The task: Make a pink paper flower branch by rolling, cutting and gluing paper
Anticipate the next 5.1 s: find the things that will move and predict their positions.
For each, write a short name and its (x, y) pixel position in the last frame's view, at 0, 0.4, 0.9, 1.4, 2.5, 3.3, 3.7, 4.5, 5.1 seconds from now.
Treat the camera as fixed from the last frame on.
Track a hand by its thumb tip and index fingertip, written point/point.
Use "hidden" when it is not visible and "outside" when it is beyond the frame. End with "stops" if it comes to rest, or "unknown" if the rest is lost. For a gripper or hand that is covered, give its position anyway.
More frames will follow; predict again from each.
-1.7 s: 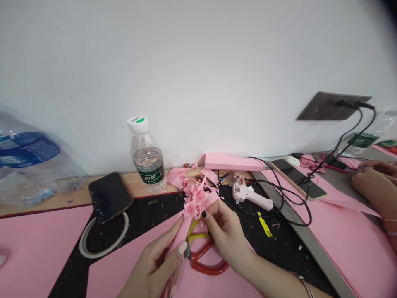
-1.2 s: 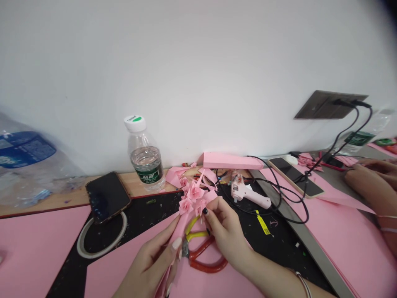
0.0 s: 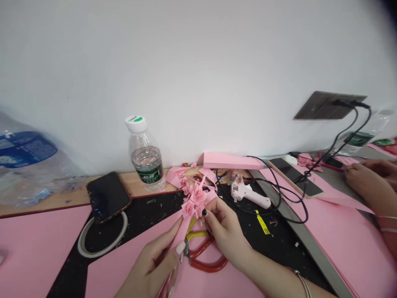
left hand: (185, 238)/(185, 214) (186, 237)/(188, 212) (185, 240)/(187, 217) (186, 243)/(186, 215) (188, 248)/(191, 222) (189, 249)/(194, 226) (191, 248)/(195, 225) (190, 248)/(193, 224) (181, 236)/(184, 216)

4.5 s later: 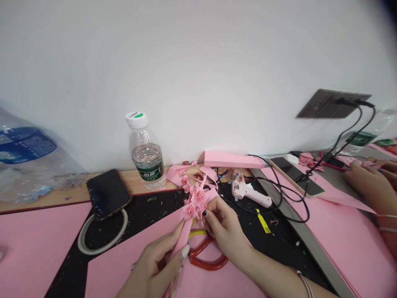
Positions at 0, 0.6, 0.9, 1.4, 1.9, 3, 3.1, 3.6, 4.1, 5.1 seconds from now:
pink paper flower branch: (187, 227) (181, 220) (178, 217) stops
pale pink hot glue gun: (247, 190) (247, 190) (247, 190) (245, 190) (245, 183) (222, 209) (221, 210) (217, 212) (217, 216) (215, 221)
left hand: (190, 246)/(194, 222) (182, 234)/(184, 214) (180, 229)/(182, 215) (181, 225)/(183, 221) (177, 221)/(184, 220) (179, 222)/(184, 211) (179, 223)/(184, 211) (179, 223)/(184, 213) (180, 222)/(184, 211) (178, 222)/(182, 214)
right hand: (204, 209)/(210, 220) (208, 203)/(210, 215) (214, 198)/(217, 214) (255, 199)/(250, 185) (247, 193)/(247, 195) (218, 221)/(211, 221) (217, 221)/(213, 227) (216, 223)/(218, 234) (214, 226)/(216, 233) (215, 231)/(217, 238)

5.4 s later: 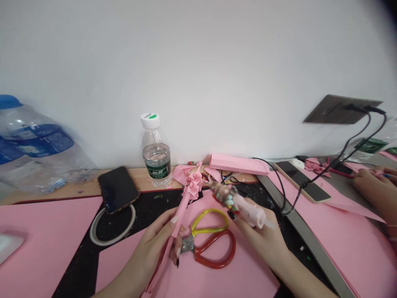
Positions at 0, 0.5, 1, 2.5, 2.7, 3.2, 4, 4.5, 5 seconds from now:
pale pink hot glue gun: (239, 204) (249, 188) (245, 191) (249, 196) stops
small pink paper flower: hidden hidden hidden (206, 201) (200, 203) (199, 206) (198, 204) (214, 196) (199, 208)
left hand: (181, 217)/(185, 213) (179, 216)/(183, 213) (175, 215)/(181, 214) (175, 214)/(178, 223) (176, 213)/(178, 223) (176, 214)/(180, 219) (180, 216)/(184, 217) (183, 216)/(186, 211) (190, 223)/(191, 212)
right hand: (236, 215)/(232, 214) (254, 197)/(253, 195) (249, 191)/(248, 181) (217, 206)/(208, 210) (219, 205)/(212, 205) (209, 205)/(200, 205) (206, 204)/(201, 207) (222, 201)/(221, 206) (208, 214)/(204, 216)

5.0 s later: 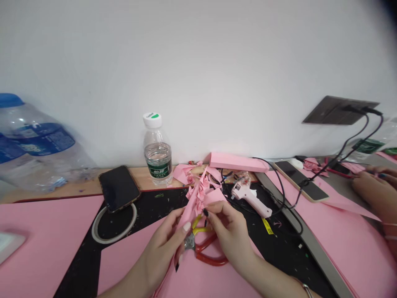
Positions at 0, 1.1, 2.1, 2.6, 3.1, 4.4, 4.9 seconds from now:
left hand: (191, 221)/(191, 210) (192, 223)/(192, 209) (194, 228)/(195, 211) stops

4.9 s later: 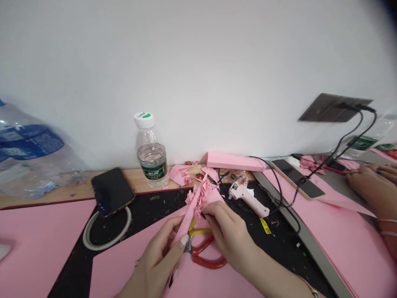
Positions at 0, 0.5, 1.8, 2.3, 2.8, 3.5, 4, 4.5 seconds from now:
pink paper flower branch: (186, 223) (186, 223) (186, 223) (174, 216) (170, 215) (172, 218) stops
pale pink hot glue gun: (246, 195) (246, 195) (246, 195) (246, 195) (246, 195) (243, 192) (242, 190) (249, 185)
left hand: (188, 234)/(191, 216) (189, 234)/(194, 221) (190, 235)/(194, 226) (175, 220)/(181, 215) (172, 220)/(179, 217) (172, 222)/(180, 212) (176, 217)/(185, 233) (182, 222)/(183, 233)
right hand: (210, 215)/(200, 216) (209, 214)/(200, 215) (208, 215)/(199, 217) (216, 177)/(212, 178) (191, 165)/(192, 163) (217, 191)/(212, 196) (247, 193)/(252, 185) (250, 195)/(249, 187)

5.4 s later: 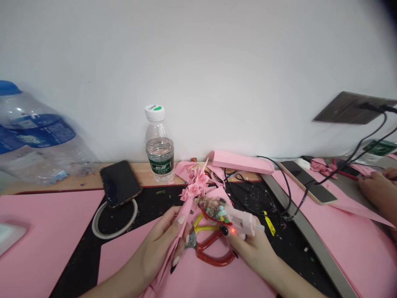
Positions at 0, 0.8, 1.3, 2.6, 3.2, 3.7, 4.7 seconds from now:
pale pink hot glue gun: (228, 215) (229, 215) (228, 214) (251, 197) stops
small pink paper flower: hidden hidden hidden (214, 200) (210, 205) (201, 207) (200, 209)
left hand: (188, 216)/(188, 229) (188, 216)/(190, 228) (187, 216)/(188, 227) (183, 215)/(184, 225) (189, 217)/(189, 224) (194, 221)/(190, 230) (193, 228)/(188, 233)
right hand: (224, 228)/(228, 239) (224, 226)/(230, 238) (225, 226)/(227, 237) (222, 201)/(218, 203) (221, 209)/(217, 215) (208, 212)/(206, 218) (207, 213)/(204, 220)

